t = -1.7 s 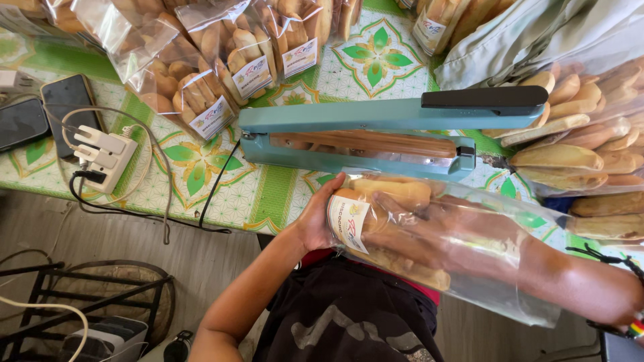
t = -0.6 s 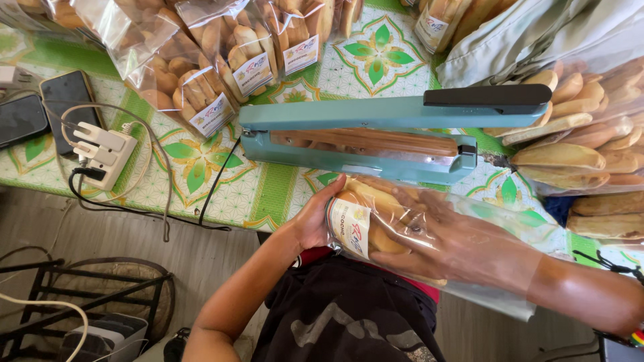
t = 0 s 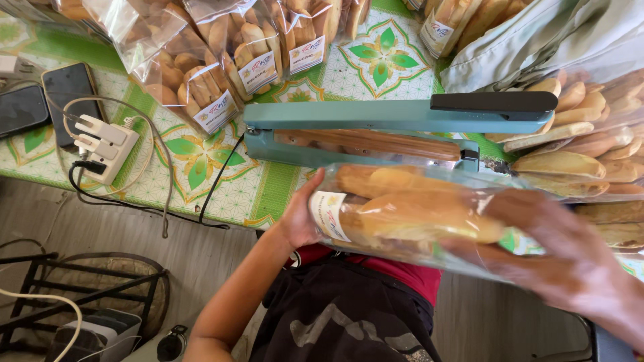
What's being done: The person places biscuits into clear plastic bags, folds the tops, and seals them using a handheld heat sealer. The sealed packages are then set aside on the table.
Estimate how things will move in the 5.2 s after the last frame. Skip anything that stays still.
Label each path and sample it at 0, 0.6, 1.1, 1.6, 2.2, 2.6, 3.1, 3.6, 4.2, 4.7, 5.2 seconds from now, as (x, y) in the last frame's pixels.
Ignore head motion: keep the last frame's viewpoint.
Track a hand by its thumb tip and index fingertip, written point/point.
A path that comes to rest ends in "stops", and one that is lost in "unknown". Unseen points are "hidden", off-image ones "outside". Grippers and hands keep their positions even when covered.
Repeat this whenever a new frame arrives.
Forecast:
clear labelled bag of biscuits: (402, 213) (389, 203) (404, 222) (401, 223) (414, 221) (410, 216) (409, 215) (403, 205) (401, 210) (402, 212) (401, 227)
left hand: (319, 169)/(359, 184) (294, 173)/(331, 165) (322, 183)/(356, 177) (316, 182)/(359, 183) (334, 198)/(367, 194) (335, 188)/(373, 194) (315, 184)/(372, 191) (317, 188)/(348, 174) (346, 218)/(344, 168) (344, 222)/(342, 162) (321, 180)/(367, 187)
right hand: (482, 246)/(450, 233) (526, 216)/(522, 176) (468, 233)/(458, 205) (461, 253)/(449, 229) (458, 205)/(462, 203) (435, 237)/(421, 215) (440, 251)/(427, 210) (475, 205)/(476, 208) (485, 218)/(481, 191) (461, 236)/(443, 211) (474, 270)/(464, 218)

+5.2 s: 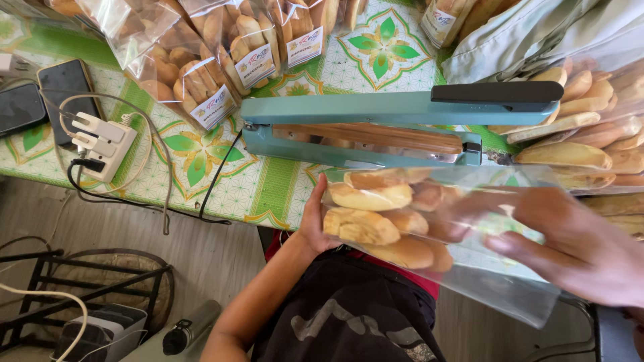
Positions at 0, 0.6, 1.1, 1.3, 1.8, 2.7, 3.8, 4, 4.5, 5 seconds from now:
clear labelled bag of biscuits: (402, 223) (405, 214) (354, 185) (339, 177) (303, 174) (301, 185) (359, 200) (380, 198) stops
left hand: (321, 176)/(367, 182) (305, 200)/(313, 173) (372, 226)/(294, 195) (348, 226)/(271, 188) (324, 221)/(236, 158) (309, 221)/(281, 183) (328, 176)/(348, 179) (345, 170)/(365, 176) (353, 184)/(363, 188) (370, 175)/(372, 182)
right hand: (477, 267)/(466, 214) (418, 190)/(428, 181) (358, 140)/(359, 106) (472, 193)/(521, 112) (335, 216)/(333, 139) (324, 195)/(299, 183) (408, 220)/(401, 199) (452, 191)/(444, 153) (440, 151)/(431, 150) (404, 190)/(402, 185)

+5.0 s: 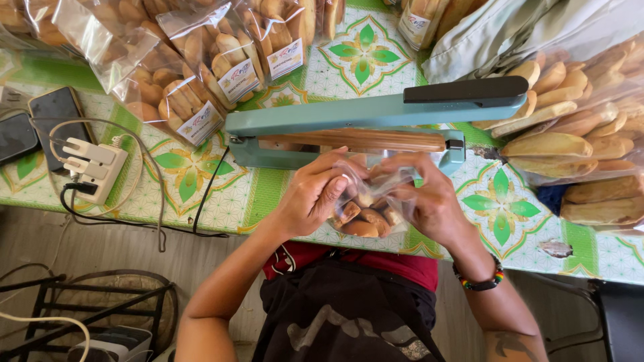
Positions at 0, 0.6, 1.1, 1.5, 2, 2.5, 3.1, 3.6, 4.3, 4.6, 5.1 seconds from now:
clear labelled bag of biscuits: (367, 201) (364, 199) (379, 216) (367, 222) (371, 215) (370, 198) (372, 197) (374, 196) (386, 253) (389, 219) (387, 190)
left hand: (349, 180)/(354, 187) (344, 174)/(360, 176) (342, 240)/(369, 233) (344, 204)/(364, 198) (354, 206)/(358, 204) (361, 187)/(367, 188) (364, 193)/(365, 184) (364, 193)/(341, 174) (337, 213)/(381, 187) (338, 201)/(385, 201) (336, 183)/(393, 189)
right hand: (387, 192)/(384, 187) (391, 198)/(384, 187) (426, 258)/(403, 231) (411, 221)/(391, 199) (395, 199)/(391, 196) (390, 196)/(386, 188) (391, 192)/(414, 181) (384, 194)/(411, 171) (403, 189)/(398, 182) (400, 157)/(396, 152) (397, 130)/(392, 123)

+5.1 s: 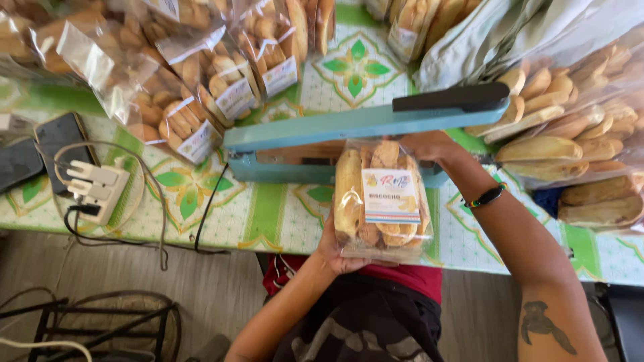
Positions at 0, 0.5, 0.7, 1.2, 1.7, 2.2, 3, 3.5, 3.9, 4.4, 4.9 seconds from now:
teal heat sealer with black handle: (355, 139) (355, 139) (355, 139) (347, 155) stops
right hand: (389, 141)/(385, 136) (433, 102)/(419, 95) (472, 52)/(453, 66) (363, 133)/(363, 136) (366, 132)/(367, 133) (366, 131)/(369, 131) (362, 133)/(368, 130) (362, 132)/(369, 129) (362, 132)/(369, 129) (363, 131)/(369, 128) (361, 116)/(370, 114)

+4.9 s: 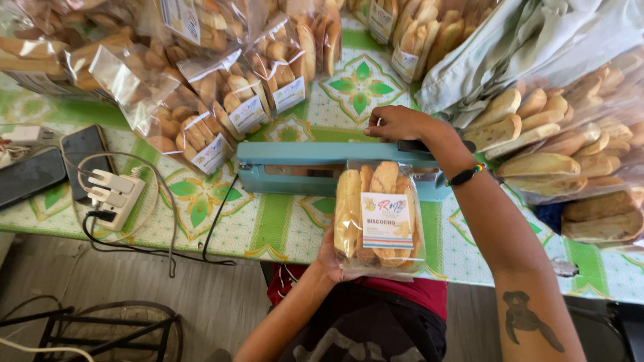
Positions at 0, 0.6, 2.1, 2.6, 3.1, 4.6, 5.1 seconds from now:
clear labelled bag of biscuits: (378, 216) (367, 253) (334, 235) (176, 94) outside hidden hidden
clear labelled bag of biscuits: (389, 18) (389, 18) (389, 18) (389, 18) (389, 18) (381, 171) (373, 204)
teal heat sealer with black handle: (350, 166) (359, 155) stops
left hand: (336, 210)/(381, 209) (320, 240)/(349, 230) (310, 214)/(316, 216) unknown
right hand: (364, 131)/(373, 129) (373, 205)/(368, 190) (375, 253)/(381, 241) (399, 270)/(402, 261) (395, 260)/(399, 256) (397, 233)/(409, 194) (377, 256)/(378, 230)

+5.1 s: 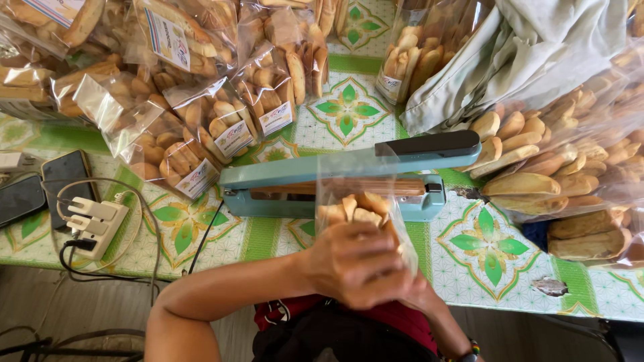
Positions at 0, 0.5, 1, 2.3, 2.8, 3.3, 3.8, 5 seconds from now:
clear labelled bag of biscuits: (362, 221) (360, 237) (362, 244) (351, 256) (352, 257) (350, 248) (351, 258) (362, 249)
left hand: (416, 278)/(394, 272) (306, 241)/(308, 193) (322, 211)/(337, 206) (324, 231)/(327, 237) (338, 290)/(325, 262) (328, 243)/(338, 244) (327, 280)/(342, 267) (344, 233)/(355, 228)
right hand: (368, 274)/(369, 247) (366, 287)/(398, 198) (394, 211)/(380, 197) (377, 244)/(375, 241) (380, 287)/(373, 261) (374, 255)/(376, 248) (399, 305)/(374, 280) (384, 241)/(382, 235)

